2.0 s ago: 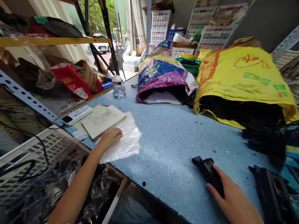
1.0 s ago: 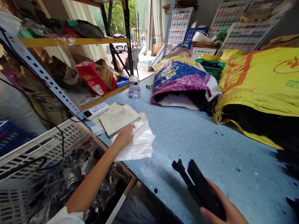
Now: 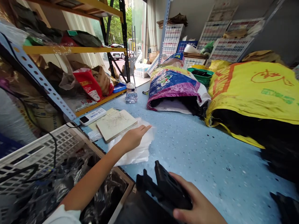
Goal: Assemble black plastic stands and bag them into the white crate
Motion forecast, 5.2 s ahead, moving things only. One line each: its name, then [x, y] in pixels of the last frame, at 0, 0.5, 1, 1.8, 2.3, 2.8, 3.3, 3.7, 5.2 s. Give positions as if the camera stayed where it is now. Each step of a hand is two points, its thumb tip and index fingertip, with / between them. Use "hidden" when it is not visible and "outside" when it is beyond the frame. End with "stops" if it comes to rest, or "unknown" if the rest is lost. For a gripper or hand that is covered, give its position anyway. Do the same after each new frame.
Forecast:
black plastic stand: [166, 193] [168, 165] [174, 163] [184, 156] [175, 161] [179, 162] [180, 158] [190, 163] outside
clear plastic bag: [135, 142] [150, 164] [166, 172] [182, 150] [172, 149] [183, 148] [181, 147] [189, 155] outside
left hand: [141, 134]/[151, 127] [161, 140]/[170, 132] [183, 146]/[189, 140] [187, 146]/[183, 141] [180, 149]/[177, 148] [179, 152]/[181, 150] [163, 156]/[162, 155] [180, 188]/[189, 196] outside
right hand: [174, 212]/[166, 172] [176, 181]/[172, 157] [186, 178]/[179, 156] [188, 170]/[192, 160] [190, 178]/[192, 172] [184, 176]/[189, 173] [187, 177]/[194, 176] [208, 190]/[216, 190] unknown

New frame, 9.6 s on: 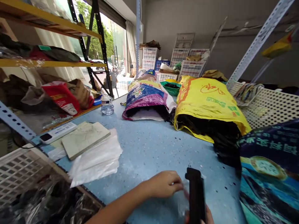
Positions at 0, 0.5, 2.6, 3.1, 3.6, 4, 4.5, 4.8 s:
black plastic stand: [205, 216] [183, 190] [190, 199] [185, 198] [188, 207] [188, 201] [188, 193] [186, 181]
clear plastic bag: [186, 196] [170, 179] [172, 170] [175, 155] [158, 154] [190, 166] [181, 168] [179, 171]
left hand: [182, 187]/[182, 188] [171, 176]/[166, 175] [162, 175]/[169, 174] [163, 170]/[164, 156] [186, 181]/[188, 181] [182, 193]/[187, 184] [167, 189]/[172, 179] [198, 217]/[198, 221]

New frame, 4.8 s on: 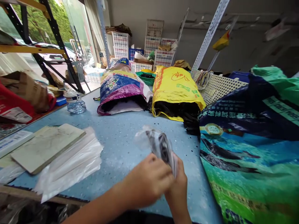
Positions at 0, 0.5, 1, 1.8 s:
black plastic stand: [162, 152] [153, 158] [154, 154] [138, 155]
clear plastic bag: [156, 147] [146, 155] [151, 151] [139, 151]
left hand: [170, 175]/[171, 178] [153, 157]/[153, 148] [158, 172]/[157, 159] [143, 154]/[140, 149]
right hand: [165, 162]/[167, 154] [153, 172]/[161, 160] [153, 173]/[167, 169] [138, 171]/[145, 170]

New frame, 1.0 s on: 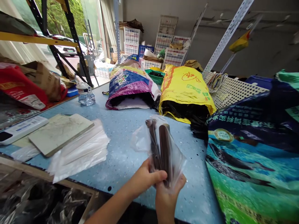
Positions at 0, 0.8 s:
black plastic stand: [161, 152] [145, 152]
clear plastic bag: [158, 149] [146, 148]
left hand: [166, 171]/[164, 158] [151, 151]/[148, 146]
right hand: [160, 171]/[173, 170] [144, 167]/[151, 167]

